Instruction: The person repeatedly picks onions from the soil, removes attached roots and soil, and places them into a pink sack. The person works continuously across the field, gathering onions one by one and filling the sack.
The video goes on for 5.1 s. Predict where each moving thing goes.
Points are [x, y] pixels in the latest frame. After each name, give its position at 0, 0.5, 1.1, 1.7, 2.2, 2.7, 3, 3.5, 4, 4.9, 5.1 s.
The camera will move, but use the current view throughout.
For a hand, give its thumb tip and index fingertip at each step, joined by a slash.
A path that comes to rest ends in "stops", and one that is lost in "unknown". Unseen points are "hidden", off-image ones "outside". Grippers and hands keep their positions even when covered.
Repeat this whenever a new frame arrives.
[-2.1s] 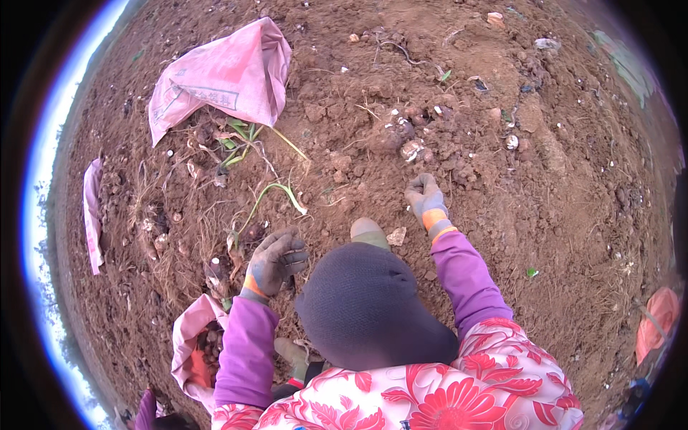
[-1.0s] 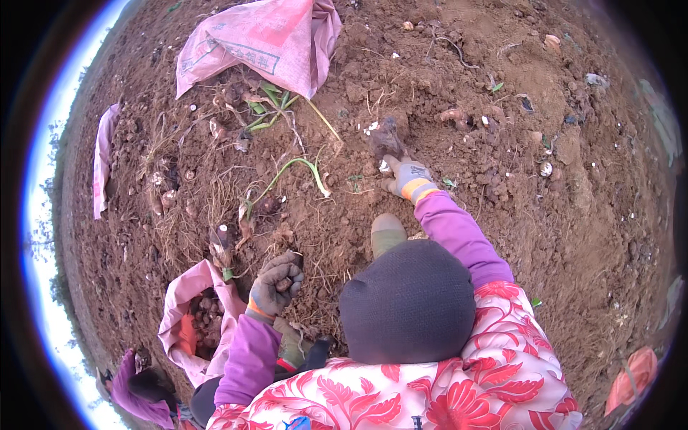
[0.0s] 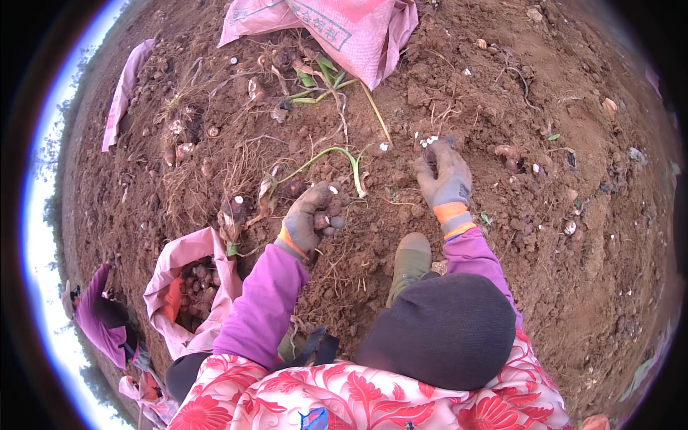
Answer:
small brown bulb: [320, 220] [234, 283] [197, 283] hidden hidden hidden hidden hidden hidden hidden hidden
bulb with a white cut end: [332, 195] [235, 261] hidden hidden hidden hidden hidden hidden hidden hidden hidden
dark soil-covered bulb clump with roots: [439, 149] [433, 138] outside [314, 187] [275, 231] [287, 230] [311, 242] [295, 189] [304, 180] stops
tapered bulb with a white tip: hidden hidden hidden [253, 173] [253, 173] [253, 173] [253, 173] [253, 173] [253, 173] [260, 185] [257, 202]
handful of brown bulbs: hidden hidden hidden hidden hidden hidden [328, 228] [250, 254] [187, 276] hidden hidden
left hand: [318, 186]/[335, 187] [217, 251]/[233, 247] [183, 266]/[189, 267] [180, 251]/[178, 247] [247, 246]/[256, 210] [266, 224]/[266, 216] [276, 235]/[282, 230] [281, 202]/[281, 191] [299, 209]/[308, 207] [230, 186]/[237, 178] [232, 186]/[239, 183]
right hand: [404, 167]/[427, 145] [421, 133]/[431, 139] outside [320, 196]/[318, 173] [294, 249]/[282, 222] [270, 203]/[277, 198] [314, 201]/[310, 198] [391, 150]/[392, 131] [210, 249]/[205, 239] [250, 200]/[251, 187] [266, 221]/[270, 211]

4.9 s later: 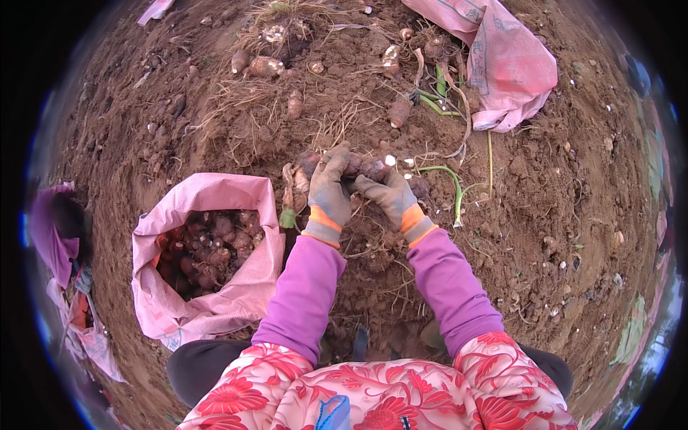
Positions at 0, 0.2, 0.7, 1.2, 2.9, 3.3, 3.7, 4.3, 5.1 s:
tapered bulb with a white tip: [370, 168] [352, 182] [337, 194] [353, 203] hidden hidden hidden hidden hidden
small round brown bulb: hidden hidden hidden hidden hidden hidden hidden [528, 305] [438, 234]
left hand: [342, 151]/[346, 144] [341, 151]/[343, 150] [327, 170]/[334, 150] [349, 177]/[360, 165] [223, 276]/[218, 269] [172, 273]/[173, 248] [289, 312]/[289, 278] [408, 288]/[408, 262] [476, 238]/[476, 231]
right hand: [358, 181]/[359, 164] [349, 207]/[353, 197] [440, 152]/[446, 136] [425, 143]/[427, 138] [523, 214]/[522, 199] [477, 326]/[477, 323] [531, 299]/[540, 291] [512, 274]/[521, 261] [510, 231]/[512, 217]

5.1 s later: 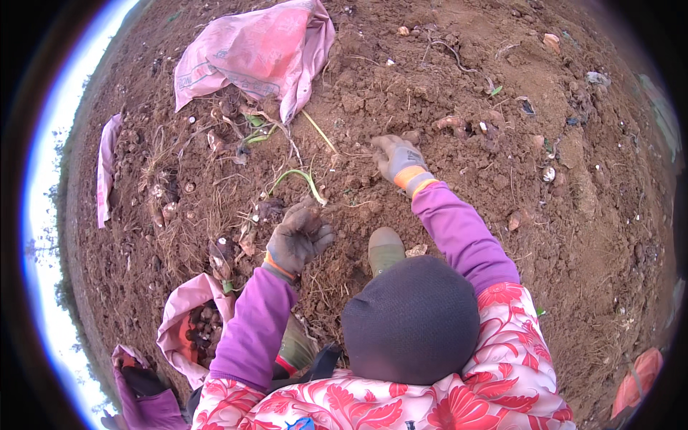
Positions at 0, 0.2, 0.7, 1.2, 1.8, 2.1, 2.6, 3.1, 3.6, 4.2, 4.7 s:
small round brown bulb: [308, 224] [280, 237] [312, 240] [290, 276] [212, 299] hidden hidden hidden hidden hidden hidden
muddy bulb with a pale tip: [411, 138] [407, 132] [294, 204] [260, 228] hidden hidden hidden hidden hidden hidden hidden
tapered orange-brown bulb: hidden hidden hidden hidden hidden hidden [465, 194] [328, 172] [313, 173] [282, 181] [295, 184]
left hand: [304, 209]/[311, 201] [270, 213]/[279, 212] [303, 215]/[311, 208] [288, 241]/[291, 237] [198, 289]/[206, 285] [187, 319]/[195, 312] [299, 234]/[308, 219] [324, 186]/[329, 180] [289, 162]/[317, 180] [270, 166]/[297, 172] [293, 164]/[306, 160]
right hand: [382, 159]/[377, 146] [401, 147]/[404, 137] [323, 209]/[329, 209] [282, 223]/[284, 223] [314, 241]/[303, 227] [393, 195]/[394, 177] [455, 193]/[464, 177] [330, 137]/[336, 142] [304, 181]/[308, 157] [388, 106]/[402, 95] [363, 155]/[363, 148]

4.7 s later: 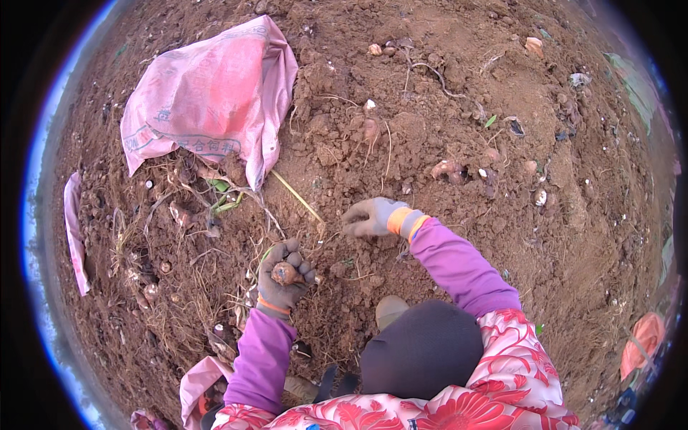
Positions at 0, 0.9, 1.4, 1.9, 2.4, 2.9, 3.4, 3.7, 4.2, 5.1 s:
tapered orange-brown bulb: [286, 273] [173, 404] [175, 429] [204, 405] [233, 390] [240, 375] [275, 399] [199, 406] hidden hidden
muddy bulb cluster with long roots: [365, 134] [199, 236] [277, 322] [240, 346] outside [241, 340] [234, 393] [247, 395] hidden hidden
left hand: [278, 249]/[292, 242] [151, 385]/[154, 361] [148, 417]/[148, 393] [188, 393]/[191, 374] [206, 376]/[213, 360] [219, 363]/[217, 344] [255, 378]/[262, 374] [174, 396]/[170, 384] [190, 413]/[187, 410] [243, 343]/[226, 320]
right hand: [353, 221]/[349, 207] [247, 212]/[213, 169] [315, 302]/[313, 287] [275, 304]/[268, 277] [248, 393]/[216, 342] [260, 308]/[260, 302] [260, 328]/[249, 334] [251, 323]/[244, 324] [222, 379]/[223, 362] [442, 218]/[437, 201]

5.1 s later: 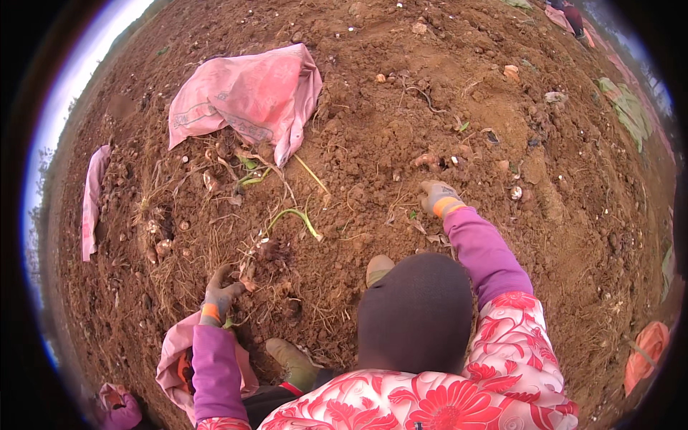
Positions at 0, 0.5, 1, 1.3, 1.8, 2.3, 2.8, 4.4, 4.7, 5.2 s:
elongated reddish bulb cluster: [427, 161] [400, 150] [336, 168] [333, 172] [336, 177] [331, 168] [254, 217] hidden hidden hidden
cluster of round bulbs with a white stub: [460, 168] [460, 168] [460, 168] [460, 168] [460, 168] [460, 168] [443, 151] [309, 173] [270, 214] [179, 285]
left hand: [242, 285]/[231, 267] [307, 217]/[308, 212] [333, 180]/[334, 171] [323, 183]/[325, 172] [329, 201]/[327, 191] [289, 167]/[298, 166] [228, 219]/[250, 208] [175, 332]/[173, 318] [188, 286]/[189, 267] [153, 285]/[168, 270]
right hand: [425, 199]/[421, 188] [417, 138]/[417, 137] [363, 172]/[358, 172] [358, 166]/[359, 171] [357, 180]/[346, 189] [355, 177]/[345, 185] [438, 158]/[436, 148] [299, 186]/[313, 178] [265, 224]/[266, 200] [220, 270]/[213, 234]

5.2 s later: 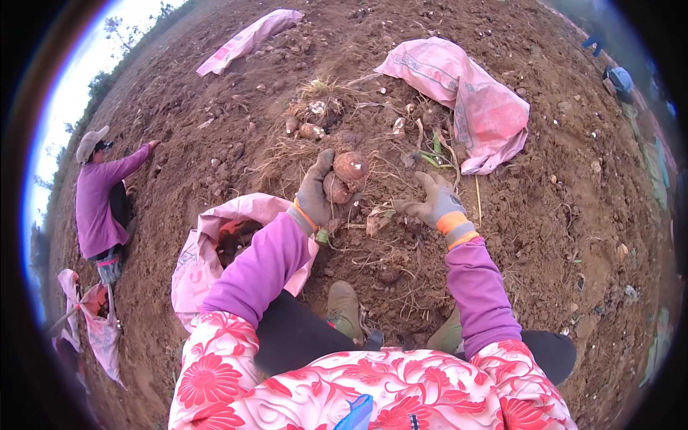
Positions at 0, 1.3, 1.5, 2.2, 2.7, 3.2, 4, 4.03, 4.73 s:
small tan bulb: [573, 307] [573, 307] [573, 307] [571, 302] [565, 248] [556, 228] [559, 237] [555, 237] [518, 251]
left hand: [327, 152]/[357, 158] [349, 228]/[348, 221] [409, 192]/[402, 187] [489, 223]/[481, 222] [544, 242]/[545, 237] [542, 223]/[536, 228] [538, 223]/[533, 214] [542, 224]/[537, 221] [511, 233]/[509, 239]
right hand: [397, 203]/[410, 172] [513, 320]/[515, 318] [550, 303]/[550, 304] [560, 302]/[562, 304] [549, 247]/[552, 241] [537, 237]/[546, 229] [543, 238]/[543, 236] [545, 239]/[543, 235] [551, 322]/[554, 326]

